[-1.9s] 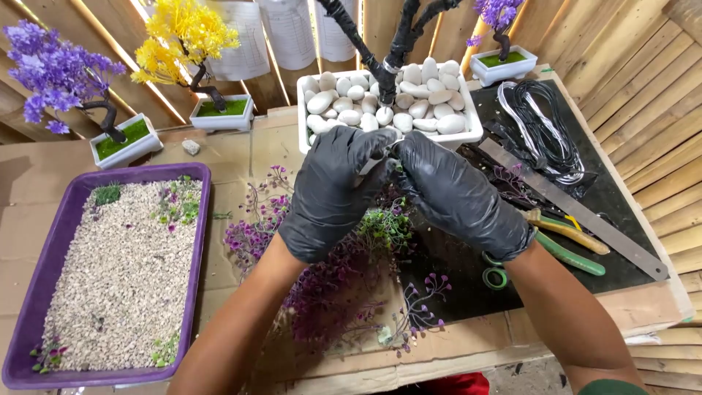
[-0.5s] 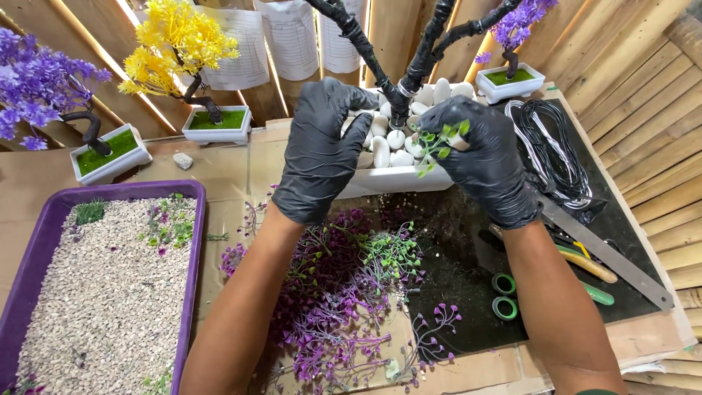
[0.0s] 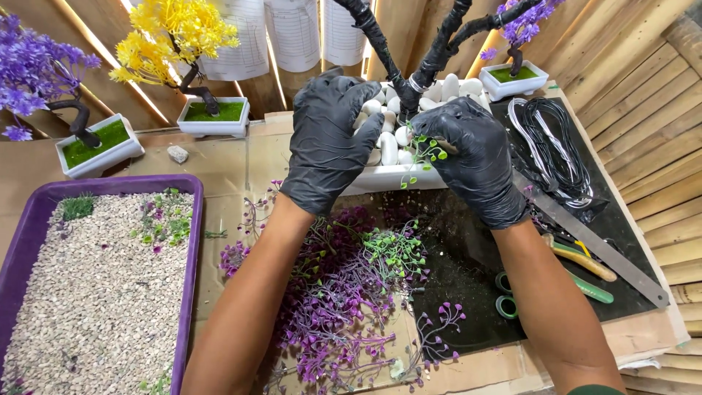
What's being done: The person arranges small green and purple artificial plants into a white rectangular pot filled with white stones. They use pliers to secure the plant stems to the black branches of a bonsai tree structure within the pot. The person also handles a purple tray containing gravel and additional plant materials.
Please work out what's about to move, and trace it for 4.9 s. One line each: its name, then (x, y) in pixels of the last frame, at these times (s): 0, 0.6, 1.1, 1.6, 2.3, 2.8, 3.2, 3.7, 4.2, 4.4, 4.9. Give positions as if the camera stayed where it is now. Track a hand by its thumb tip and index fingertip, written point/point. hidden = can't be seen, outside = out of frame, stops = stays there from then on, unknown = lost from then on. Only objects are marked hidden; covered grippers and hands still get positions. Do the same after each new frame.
white pot with stones and black bonsai trunk: (397, 136) (400, 136) (400, 137) (395, 135) (395, 135) (398, 135) (399, 136) (407, 134) (411, 143) stops
small green leafy sprig: (426, 154) (409, 159) (405, 149) (410, 154) (405, 157) (392, 157) (392, 161) (403, 152) (395, 141) (394, 141) (394, 151)
left hand: (383, 113)/(378, 80) (392, 73)/(390, 65) (395, 59)/(397, 67) (402, 106)/(383, 111) (409, 124)/(384, 141) (398, 125)/(372, 133) (395, 115)/(381, 123) (395, 134)/(388, 135) (410, 151)/(387, 137) (404, 153)/(391, 123) (413, 173)/(402, 142)
right hand: (409, 134)/(413, 129) (423, 127)/(413, 131) (418, 125)/(414, 122) (427, 121)/(411, 126) (435, 97)/(437, 87) (414, 107)/(418, 93) (419, 105)/(421, 88) (457, 79)/(453, 78) (472, 89)/(497, 112) (462, 104)/(460, 92) (426, 122)/(427, 99)

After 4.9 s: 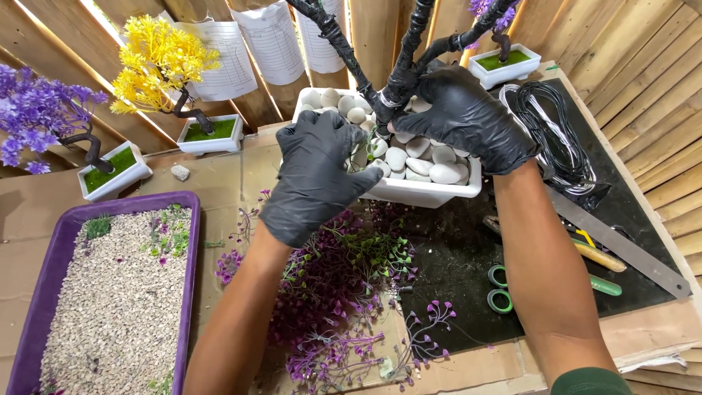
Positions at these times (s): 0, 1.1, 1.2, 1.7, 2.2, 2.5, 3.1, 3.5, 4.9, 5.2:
bunch of green artificial sprigs: (388, 257) (388, 257) (388, 257) (388, 257) (358, 246) (367, 244) (389, 251) (462, 250) (469, 243) (469, 243)
thin green leafy sprigs: hidden hidden hidden hidden hidden hidden hidden hidden (289, 241) (275, 233)
pile of purple artificial sprigs: (325, 285) (325, 285) (325, 285) (325, 285) (330, 290) (329, 291) (307, 295) (299, 273) (316, 288) (320, 288)
left hand: (380, 174)/(366, 144) (361, 120)/(361, 138) (346, 118)/(349, 127) (326, 269)/(304, 271) (334, 279)/(326, 252) (331, 273)/(320, 229) (368, 258)/(345, 195) (386, 316)/(372, 247) (272, 292)/(267, 283) (265, 290)/(260, 281)
right hand: (391, 121)/(390, 99) (390, 123)/(396, 106) (396, 117)/(404, 96) (440, 167)/(443, 163) (359, 242)/(362, 230) (375, 250)/(374, 236) (388, 245)/(388, 225) (469, 251)/(464, 240) (310, 235)/(302, 226) (296, 243)/(291, 235)

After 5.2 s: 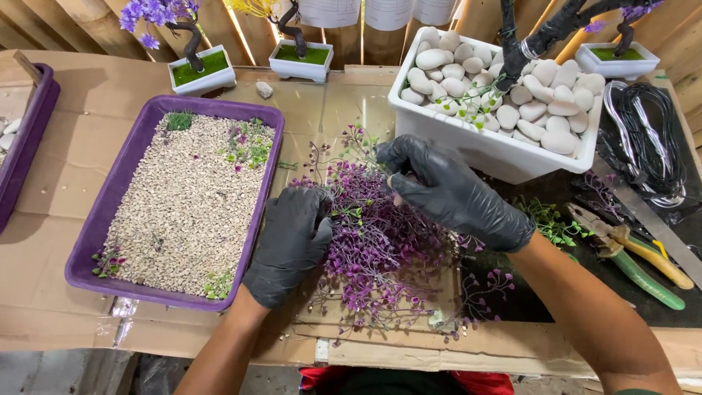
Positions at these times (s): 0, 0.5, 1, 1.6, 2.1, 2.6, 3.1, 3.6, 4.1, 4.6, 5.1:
thin green leafy sprigs: (371, 159) (334, 184) (308, 152) (361, 82) (344, 174) (353, 155) (443, 173) (591, 164) (619, 183) (531, 198) (540, 202)
pile of purple artificial sprigs: (375, 233) (374, 240) (375, 246) (378, 231) (375, 238) (377, 236) (377, 225) (381, 231) (411, 218) (385, 211) (384, 198)
single purple budded sprig: (485, 294) (485, 294) (485, 294) (485, 294) (485, 294) (485, 294) (485, 294) (498, 281) hidden hidden hidden
left hand: (326, 220)/(323, 211) (324, 219)/(313, 189) (324, 219)/(322, 194) (322, 222)/(322, 199) (323, 222)/(311, 190) (318, 220)/(311, 192) (319, 228)/(298, 184) (487, 344)/(501, 330) (418, 250)/(415, 208) (451, 325)/(462, 273) (465, 281)/(480, 232)
right hand: (390, 173)/(385, 165) (360, 175)/(349, 188) (330, 187)/(306, 154) (359, 124)/(352, 93) (358, 198)/(354, 196) (369, 179)/(365, 171) (452, 150)/(448, 130) (582, 194)/(590, 173) (609, 205)/(615, 190) (536, 227)/(536, 212) (550, 234)/(543, 213)

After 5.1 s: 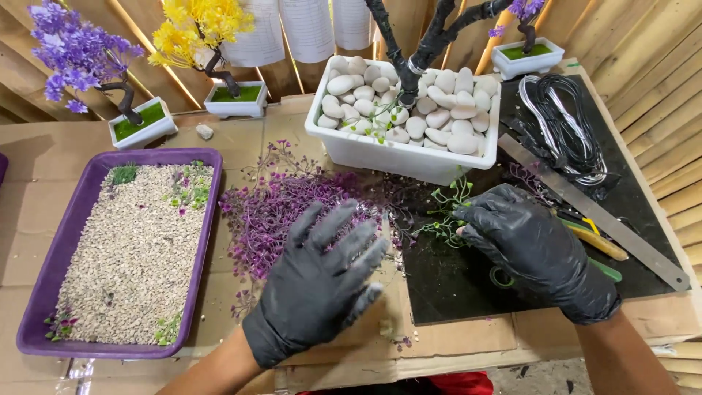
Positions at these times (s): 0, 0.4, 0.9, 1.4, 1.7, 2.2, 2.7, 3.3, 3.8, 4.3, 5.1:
thin green leafy sprigs: (452, 202) (460, 188) (463, 112) (505, 81) (472, 110) (452, 122) (439, 133) (443, 131) (440, 132) (441, 142) (445, 135)
left hand: (383, 289)/(384, 241) (409, 152)/(411, 115) (456, 107)/(442, 116) (467, 37)/(463, 26) (369, 41)/(369, 56) (392, 68)/(383, 83) (395, 54)/(375, 77) (394, 46)/(384, 67) (396, 46)/(394, 57) (411, 68)/(394, 66) (398, 90)/(402, 73)
right hand: (466, 231)/(456, 212) (489, 208)/(470, 202) (466, 140)/(488, 87) (475, 82)/(485, 67) (479, 86)/(455, 85) (437, 98)/(447, 80) (473, 129)/(462, 60) (475, 116)/(451, 54) (436, 103)/(451, 42) (442, 101)/(450, 60) (444, 98)/(441, 55)

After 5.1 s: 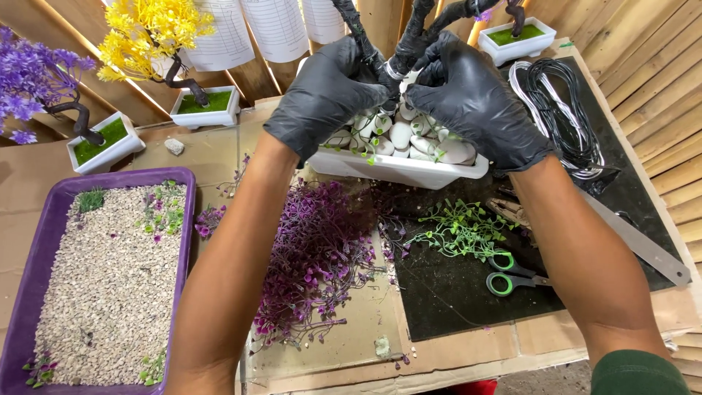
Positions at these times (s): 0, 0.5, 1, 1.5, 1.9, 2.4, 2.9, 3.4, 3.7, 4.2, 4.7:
pliers with green and yellow handles: (507, 211) (507, 211) (546, 230) (545, 228) (546, 228) (631, 194) (651, 115) (614, 65) (594, 79) (540, 55) (480, 41)
left hand: (382, 95)/(385, 76) (368, 94)/(359, 86) (361, 104)/(366, 97) (383, 98)/(380, 102) (390, 98)/(372, 112) (382, 98)/(382, 107) (386, 98)/(382, 103) (394, 96)/(387, 92) (394, 95)/(393, 83) (373, 93)/(358, 94) (377, 94)/(368, 96)
right hand: (433, 99)/(427, 49) (409, 228)/(403, 215) (558, 250)/(568, 251) (553, 254)/(567, 229) (551, 253)/(563, 221) (632, 216)/(637, 206) (635, 144)/(628, 133) (569, 83)/(575, 70) (562, 90)/(587, 78) (549, 30)/(551, 41) (475, 50)/(476, 43)

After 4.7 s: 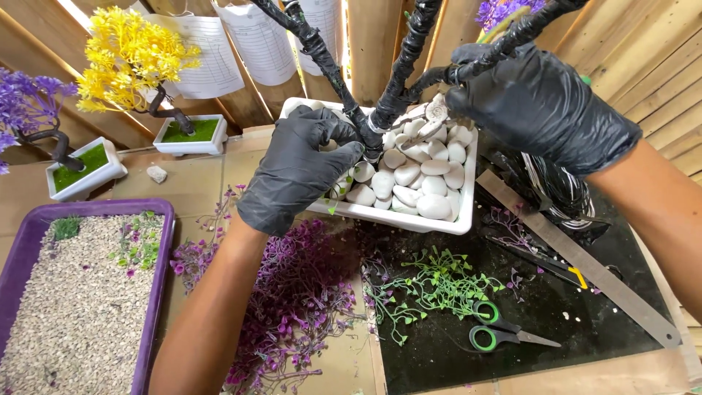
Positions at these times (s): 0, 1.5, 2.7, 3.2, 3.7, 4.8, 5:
pliers with green and yellow handles: (466, 93) (415, 48) (406, 47) (415, 54) (415, 43) (410, 34) (413, 40)
right hand: (462, 99)/(463, 91) (414, 88)/(377, 64) (479, 93)/(438, 76) (507, 69)/(458, 63) (400, 83)/(394, 82) (412, 66)/(373, 66) (406, 71)/(403, 79)

